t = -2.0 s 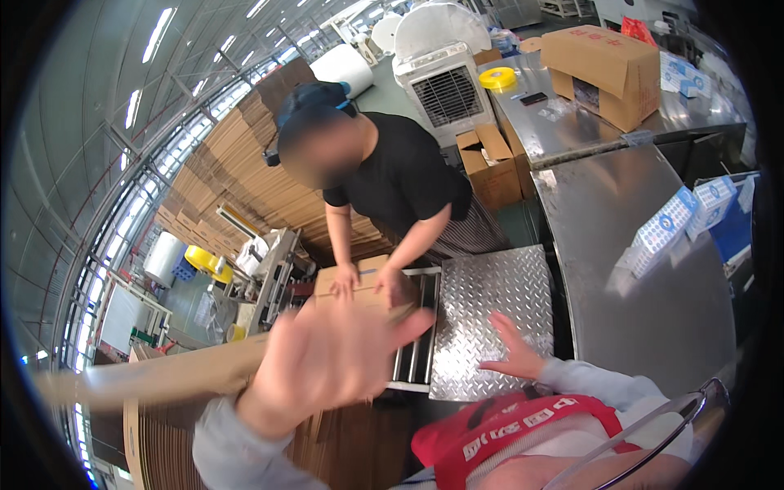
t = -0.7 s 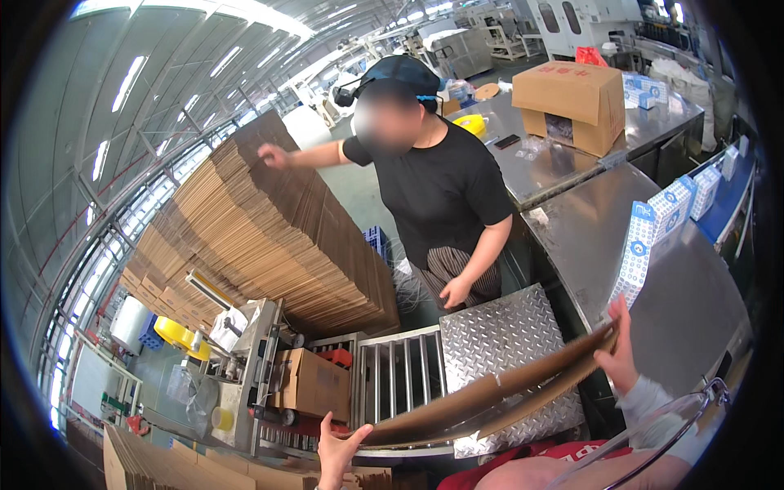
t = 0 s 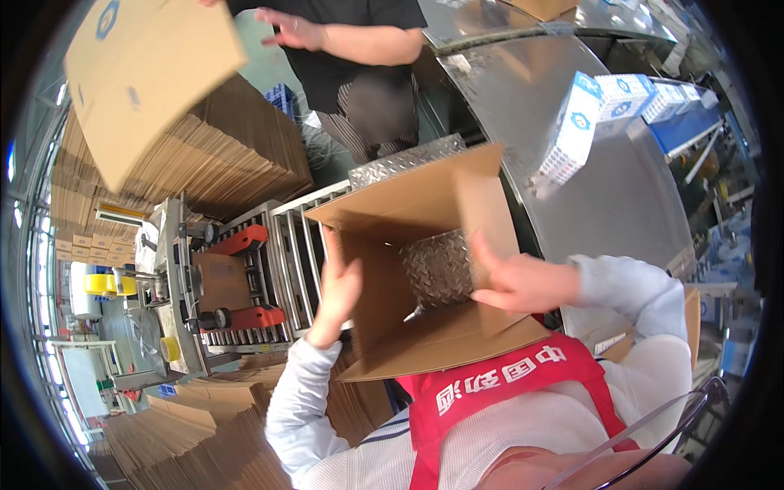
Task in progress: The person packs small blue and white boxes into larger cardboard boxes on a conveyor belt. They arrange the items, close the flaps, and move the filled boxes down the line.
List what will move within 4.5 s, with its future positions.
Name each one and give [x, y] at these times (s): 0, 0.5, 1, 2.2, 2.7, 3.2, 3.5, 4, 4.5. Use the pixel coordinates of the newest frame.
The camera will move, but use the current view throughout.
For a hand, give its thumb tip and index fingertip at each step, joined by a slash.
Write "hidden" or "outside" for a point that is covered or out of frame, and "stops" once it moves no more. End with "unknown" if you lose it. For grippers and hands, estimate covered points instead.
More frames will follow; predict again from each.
brown cardboard carton with blue logo: [423, 269] [458, 276] [350, 276] [445, 259] stops
blue and white tissue pack: [572, 129] [572, 129] [572, 129] [599, 108] [634, 149] [514, 232] [472, 285] [456, 298] hidden
blue and white tissue pack: [663, 100] [663, 100] [663, 100] [663, 100] [683, 147] [610, 124] [431, 250] [447, 275] hidden
blue and white tissue pack: hidden [719, 108] [719, 108] [719, 108] [719, 108] [719, 108] [719, 108] [719, 108] [700, 174]
left hand: [365, 254]/[327, 222] [438, 345]/[431, 328] [259, 285]/[271, 277] [394, 270]/[360, 243] [583, 183]/[555, 127] [434, 304]/[436, 244] [434, 323]/[435, 285] [435, 309]/[425, 297] [587, 191]/[584, 149]
right hand: [491, 292]/[485, 235] [485, 258]/[486, 235] [433, 271]/[436, 263] [562, 145]/[542, 130] [657, 162]/[657, 124] [591, 151]/[578, 122] [441, 273]/[394, 256] [528, 163]/[527, 148] [631, 237]/[645, 222]

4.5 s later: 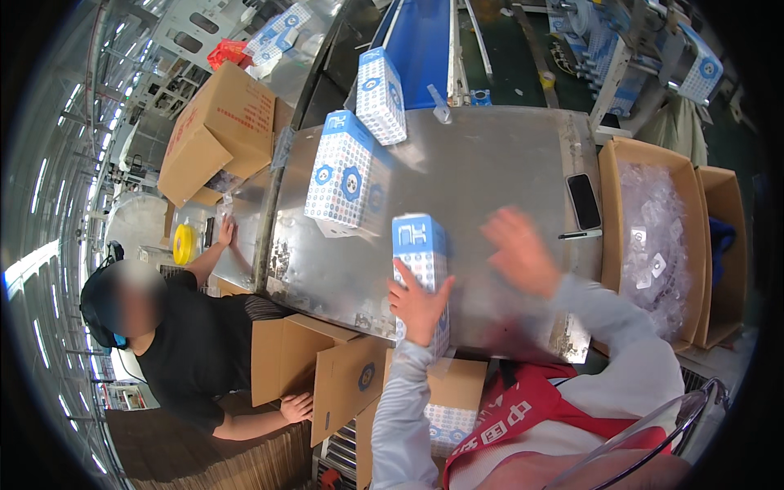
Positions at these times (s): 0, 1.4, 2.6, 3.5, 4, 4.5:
blue and white tissue pack: [420, 279] [383, 441] hidden hidden hidden hidden
blue and white tissue pack: [343, 171] [343, 171] [343, 171] [351, 274] [361, 300] [392, 293]
blue and white tissue pack: [381, 96] [381, 96] [381, 96] [385, 227] [387, 262] [443, 283]
blue and white tissue pack: hidden hidden [373, 80] [373, 80] [390, 191] [484, 261]
white plastic strip: [439, 104] [439, 104] [430, 111] [428, 132] stops
left hand: [431, 281]/[389, 265] [448, 416]/[405, 398] [355, 249]/[330, 230] [389, 302]/[353, 300] [399, 295]/[347, 299] [435, 321]/[382, 301]
right hand: [502, 258]/[496, 231] [542, 316]/[538, 301] [446, 136]/[438, 130] [391, 253]/[383, 214] [397, 217]/[385, 199] [567, 211]/[568, 198]

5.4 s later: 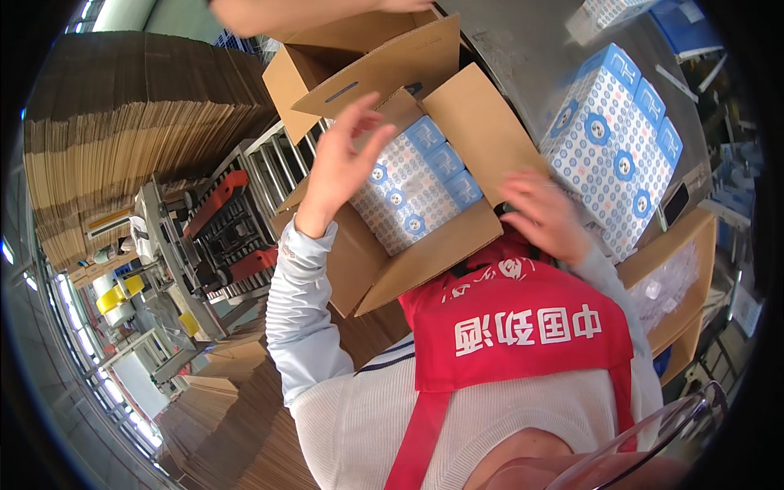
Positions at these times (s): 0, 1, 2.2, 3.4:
brown cardboard carton with blue logo: [410, 196] [410, 196] [384, 230] [389, 218]
blue and white tissue pack: [582, 104] [562, 111] [346, 197] [346, 197]
blue and white tissue pack: [609, 141] [590, 149] [380, 222] [380, 222]
blue and white tissue pack: [637, 184] [624, 178] [396, 259] [396, 259]
left hand: [389, 130]/[377, 98] [565, 132]/[555, 117] [300, 226]/[296, 233] [324, 261]/[288, 241]
right hand: [535, 204]/[536, 180] [622, 185]/[613, 177] [422, 238]/[440, 211] [516, 168]/[523, 138]

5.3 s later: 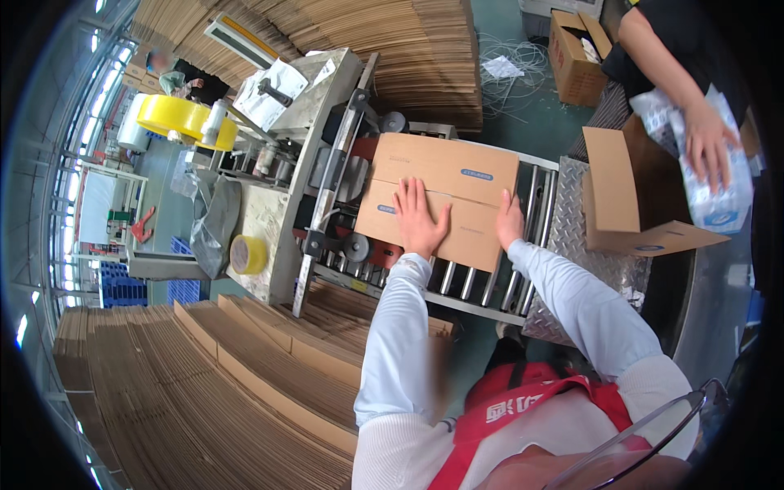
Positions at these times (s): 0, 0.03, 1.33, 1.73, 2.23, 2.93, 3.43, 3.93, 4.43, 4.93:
brown cardboard carton with blue logo: [439, 200] [435, 199] [462, 335] hidden hidden hidden hidden hidden hidden hidden
brown cardboard carton with blue logo: hidden hidden hidden hidden [713, 404] [688, 395] [691, 395] [608, 332] [662, 348] [623, 330]
left hand: [445, 207]/[415, 179] [441, 205]/[411, 177] outside unknown
right hand: [503, 191]/[508, 188] [498, 189]/[505, 186] [605, 321]/[603, 327] [613, 336]/[615, 317] [703, 383]/[715, 378] [679, 360]/[693, 323] [661, 356]/[676, 334] [632, 326]/[627, 308] [554, 354]/[563, 312] [630, 329]/[630, 329]

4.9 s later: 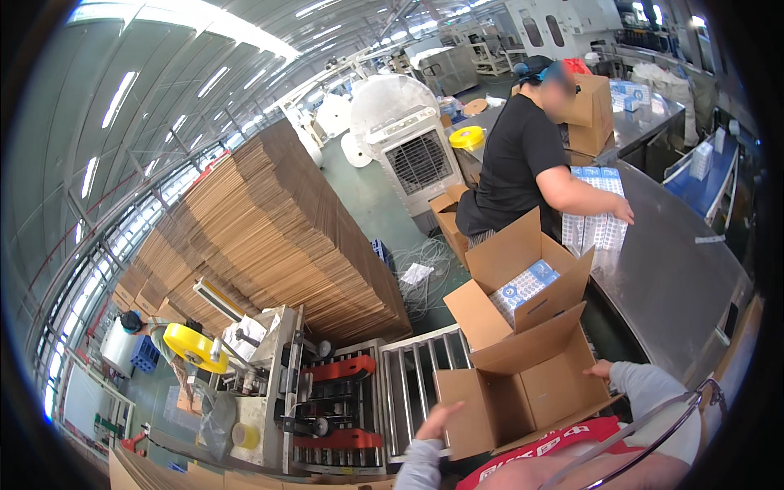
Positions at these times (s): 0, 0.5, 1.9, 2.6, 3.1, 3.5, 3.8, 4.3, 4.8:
brown cardboard carton with blue logo: [529, 386] [534, 381] [550, 372] [555, 377] stops
blue and white tissue pack: [701, 159] [701, 159] [701, 159] [685, 174] [673, 209] [646, 238] [617, 277] [575, 387] [570, 411]
blue and white tissue pack: hidden hidden [711, 130] [711, 130] [711, 130] [691, 152] [679, 166] [614, 263] [565, 380]
left hand: [460, 409]/[464, 407] [463, 410]/[467, 407] [535, 385]/[520, 362] [633, 301]/[626, 284] [647, 254]/[626, 232] [653, 277]/[626, 245] [631, 312]/[601, 273] [565, 417]/[563, 384] [550, 430]/[538, 409]
right hand: [576, 376]/[585, 375] [588, 360]/[598, 359] [724, 262]/[730, 253] [641, 234]/[629, 218] [659, 207]/[651, 189] [645, 209]/[645, 180] [647, 231]/[645, 200] [617, 322]/[594, 289] [577, 383]/[557, 382]

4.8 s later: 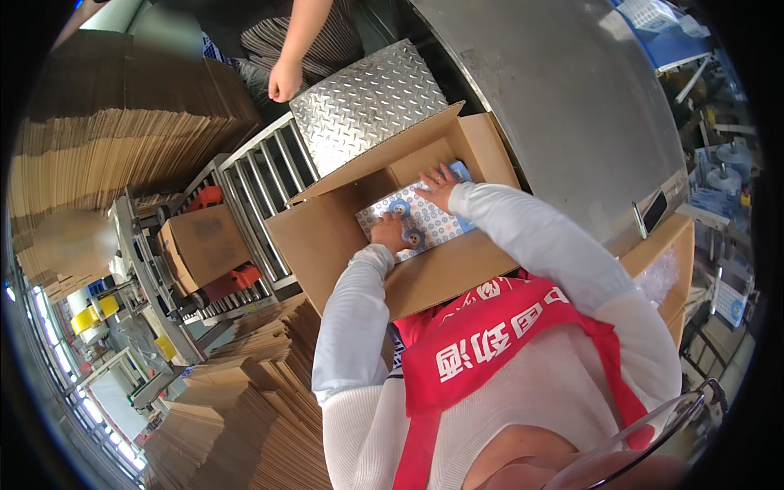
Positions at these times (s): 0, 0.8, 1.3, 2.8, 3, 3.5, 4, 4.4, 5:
brown cardboard carton with blue logo: [392, 220] [403, 219] [411, 194] stops
blue and white tissue pack: [414, 206] [422, 205] [426, 194] stops
blue and white tissue pack: [649, 15] [649, 15] [603, 16] [431, 171] [411, 155] [411, 165] [407, 166] [402, 170] [418, 160]
small clear plastic packet: hidden hidden hidden hidden hidden [638, 304] [506, 183] [474, 168] hidden
left hand: [411, 249]/[396, 220] [450, 201]/[436, 162] [491, 159]/[494, 142] [400, 198]/[424, 167] [412, 207]/[415, 159] [417, 235]/[394, 190] [407, 238]/[394, 188] [411, 240]/[397, 189] [410, 227]/[391, 205]
right hand: [440, 198]/[414, 191] [469, 190]/[466, 152] [579, 26]/[579, 18] [601, 285]/[609, 276] [608, 284]/[616, 277] [635, 311]/[640, 308] [503, 201]/[500, 171] [484, 166]/[474, 154] [495, 185]/[488, 169]

